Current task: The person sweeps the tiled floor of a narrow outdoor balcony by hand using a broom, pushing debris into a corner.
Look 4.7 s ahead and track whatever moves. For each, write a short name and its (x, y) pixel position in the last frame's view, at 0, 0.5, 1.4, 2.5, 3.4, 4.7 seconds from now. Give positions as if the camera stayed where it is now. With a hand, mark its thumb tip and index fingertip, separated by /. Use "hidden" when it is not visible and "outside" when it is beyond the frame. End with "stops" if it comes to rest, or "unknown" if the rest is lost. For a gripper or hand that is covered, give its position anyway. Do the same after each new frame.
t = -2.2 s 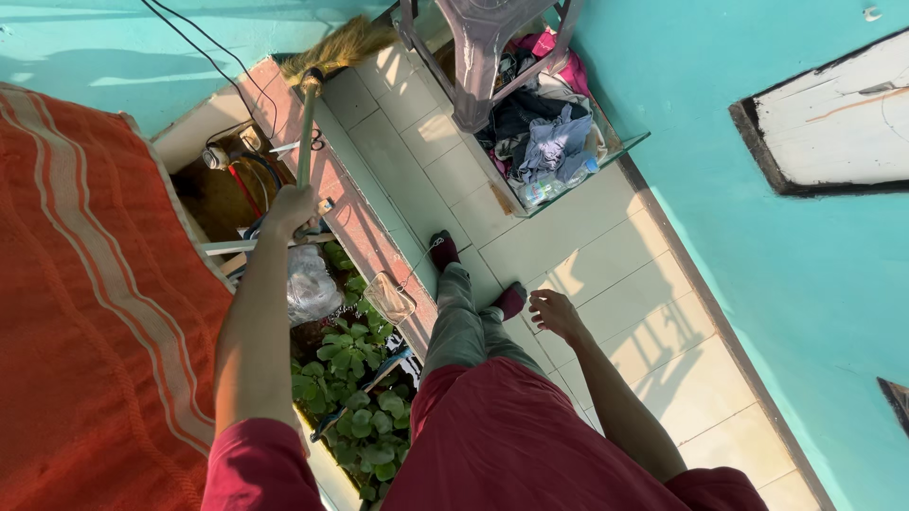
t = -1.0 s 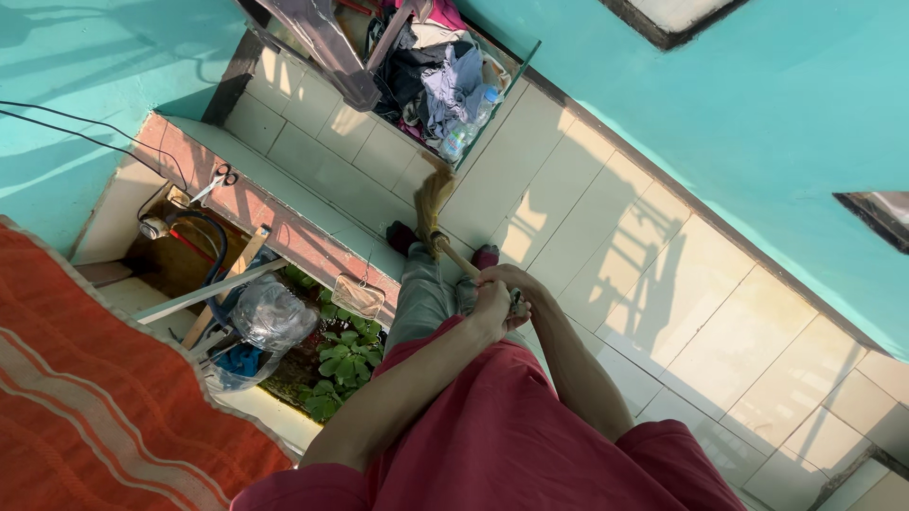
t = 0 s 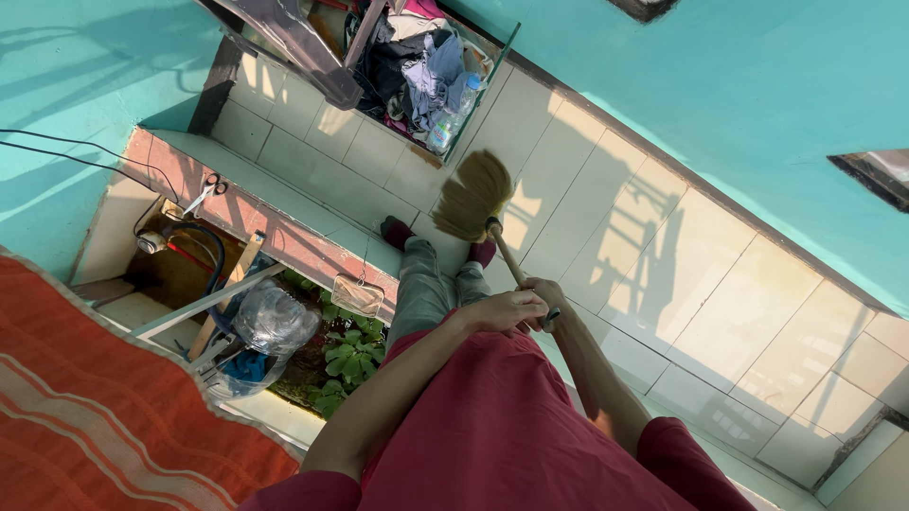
straw broom with wooden handle: (498, 238) (463, 240) (537, 188) (615, 181) (611, 227) (582, 188)
left hand: (544, 306)/(542, 314) (534, 291)/(531, 299) (549, 264)/(536, 271) (476, 146)/(478, 164) (490, 164)/(487, 172) (502, 178)/(497, 185)
right hand: (523, 297)/(519, 299) (530, 288)/(518, 291) (560, 258)/(551, 262) (560, 227)/(565, 228) (545, 257)/(550, 257) (515, 295)/(523, 290)

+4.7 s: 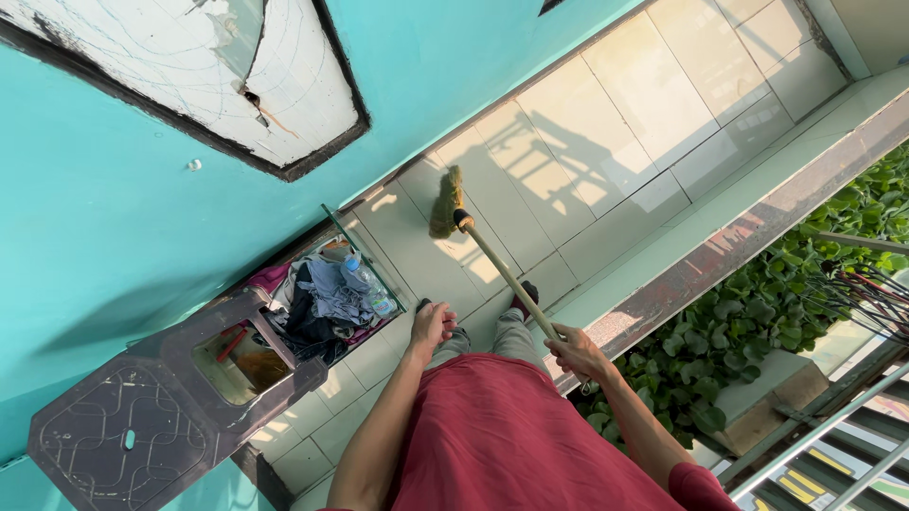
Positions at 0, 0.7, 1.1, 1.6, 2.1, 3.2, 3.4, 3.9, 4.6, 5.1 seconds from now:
straw broom with wooden handle: (480, 243) (496, 160) (610, 88) (527, 197) (558, 157) (606, 109) (607, 92) (556, 248) (650, 235) (553, 344)
left hand: (444, 306)/(448, 309) (436, 305)/(438, 308) (474, 261)/(475, 267) (498, 232)/(497, 240) (477, 257)/(479, 265) (490, 174)/(486, 181) (474, 159)/(469, 168) (510, 169)/(504, 174) (567, 272)/(552, 275) (515, 344)/(500, 345)
right hand: (548, 343)/(546, 328) (544, 200)/(540, 199) (603, 185)/(609, 174) (602, 260)/(584, 269) (594, 186)/(585, 194) (567, 170)/(566, 176) (559, 177)/(556, 185) (582, 299)/(574, 302) (589, 311)/(587, 304) (487, 351)/(485, 348)

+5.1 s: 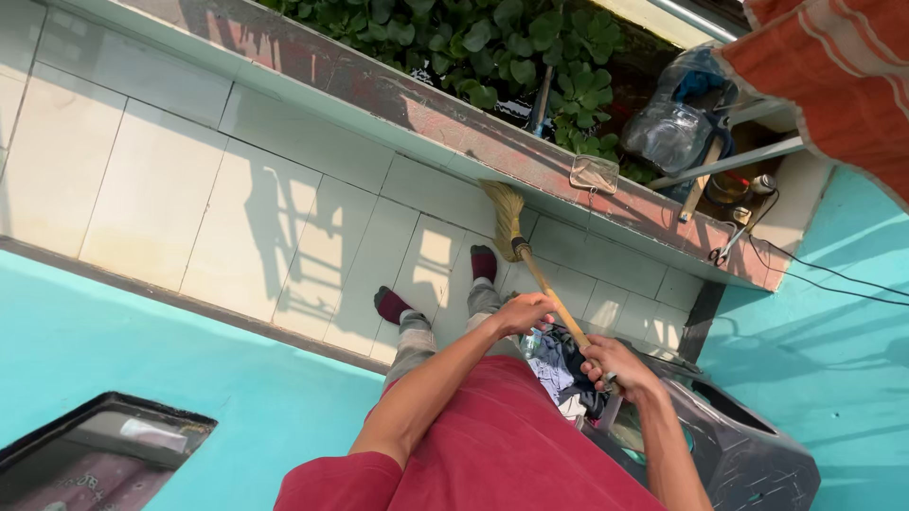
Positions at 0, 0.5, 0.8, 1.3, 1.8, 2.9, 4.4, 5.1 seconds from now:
straw broom with wooden handle: (533, 268) (492, 281) (388, 242) (463, 279) (357, 264) (250, 201) (140, 110) (185, 168)
left hand: (553, 304)/(556, 306) (459, 311)/(463, 312) (410, 290)/(414, 292) (434, 305)/(440, 308) (354, 303)/(363, 303) (275, 250)/(287, 249) (279, 260)/(291, 256) (264, 247)/(278, 243)
right hand: (586, 349)/(578, 339) (482, 318)/(487, 320) (417, 302)/(413, 302) (505, 355)/(501, 338) (368, 295)/(369, 298) (296, 228)/(298, 222) (209, 110)/(207, 107) (261, 163)/(263, 157)

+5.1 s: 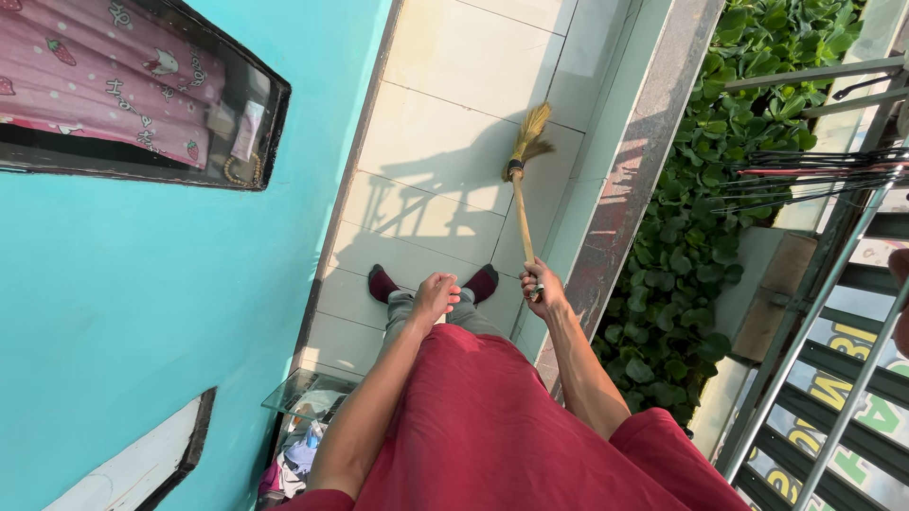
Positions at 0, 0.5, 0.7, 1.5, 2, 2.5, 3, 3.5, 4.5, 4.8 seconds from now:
straw broom with wooden handle: (518, 193) (401, 240) (405, 256) (428, 221) (511, 154) (514, 180) (519, 177) outside outside outside
left hand: (451, 278)/(454, 282) (448, 282)/(453, 286) (443, 277)/(449, 280) (433, 277)/(438, 279) (439, 271)/(444, 273) (463, 273)/(466, 276) (484, 222)/(486, 229) (435, 118)/(439, 128) (458, 129)/(464, 132) (470, 138)/(476, 140)
right hand: (526, 267)/(530, 256) (497, 298)/(487, 284) (472, 277)/(466, 278) (516, 272)/(507, 266) (532, 204)/(536, 208) (528, 288)/(524, 290) (508, 223)/(516, 228) (459, 121)/(462, 127) outside/(532, 4) (556, 35)/(549, 45)

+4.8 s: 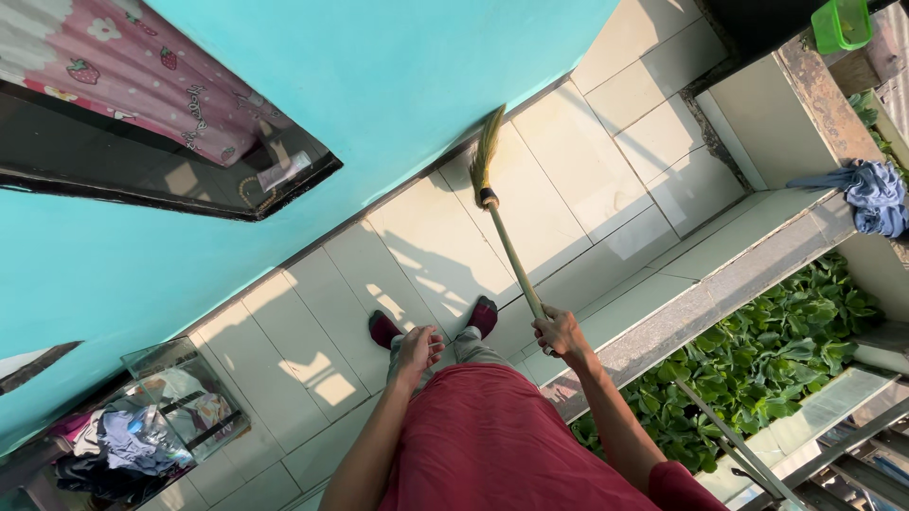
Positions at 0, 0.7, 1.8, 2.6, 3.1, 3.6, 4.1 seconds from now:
straw broom with wooden handle: (497, 220) (425, 268) (537, 204) (579, 246) (620, 151) (577, 293) (590, 160)
left hand: (431, 328)/(436, 329) (404, 330)/(410, 332) (420, 337)/(423, 339) (479, 268)/(481, 271) (501, 199)/(501, 205) (543, 272)/(536, 278) (559, 177)/(546, 189)
right hand: (537, 320)/(530, 318) (483, 299)/(482, 305) (553, 278)/(549, 279) (624, 287)/(618, 286) (588, 253)/(598, 251) (526, 309)/(524, 311) (561, 186)/(560, 190)

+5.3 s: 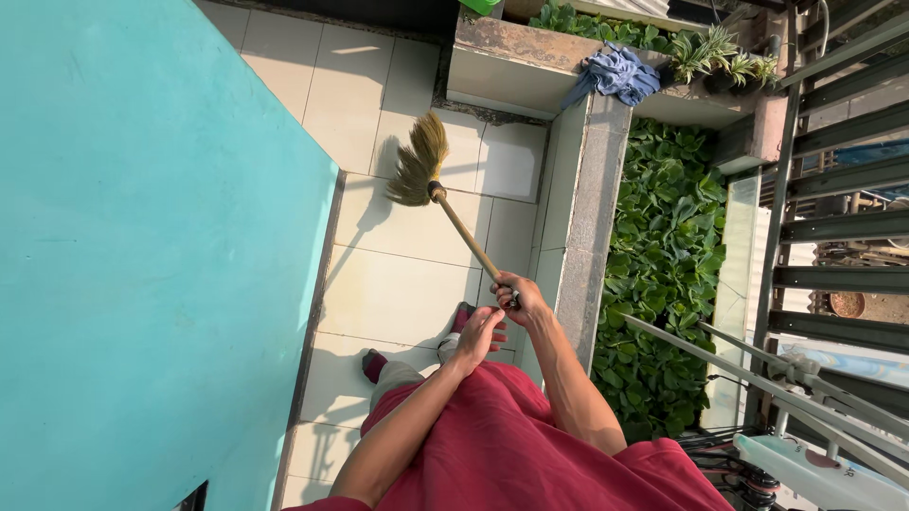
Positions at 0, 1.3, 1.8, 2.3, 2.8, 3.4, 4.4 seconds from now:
straw broom with wooden handle: (449, 210) (538, 141) (386, 96) (368, 110) (373, 184) (357, 7) outside
left hand: (500, 311)/(500, 313) (508, 181)/(510, 191) (427, 157)/(435, 164) (438, 156)/(448, 165) (418, 158)/(431, 170) (436, 114)/(446, 122) (434, 73)/(443, 83)
right hand: (500, 277)/(498, 274) (541, 191)/(543, 193) (426, 124)/(427, 129) (480, 125)/(473, 128) (438, 147)/(435, 155) (439, 18)/(434, 20) (432, 8)/(426, 9)

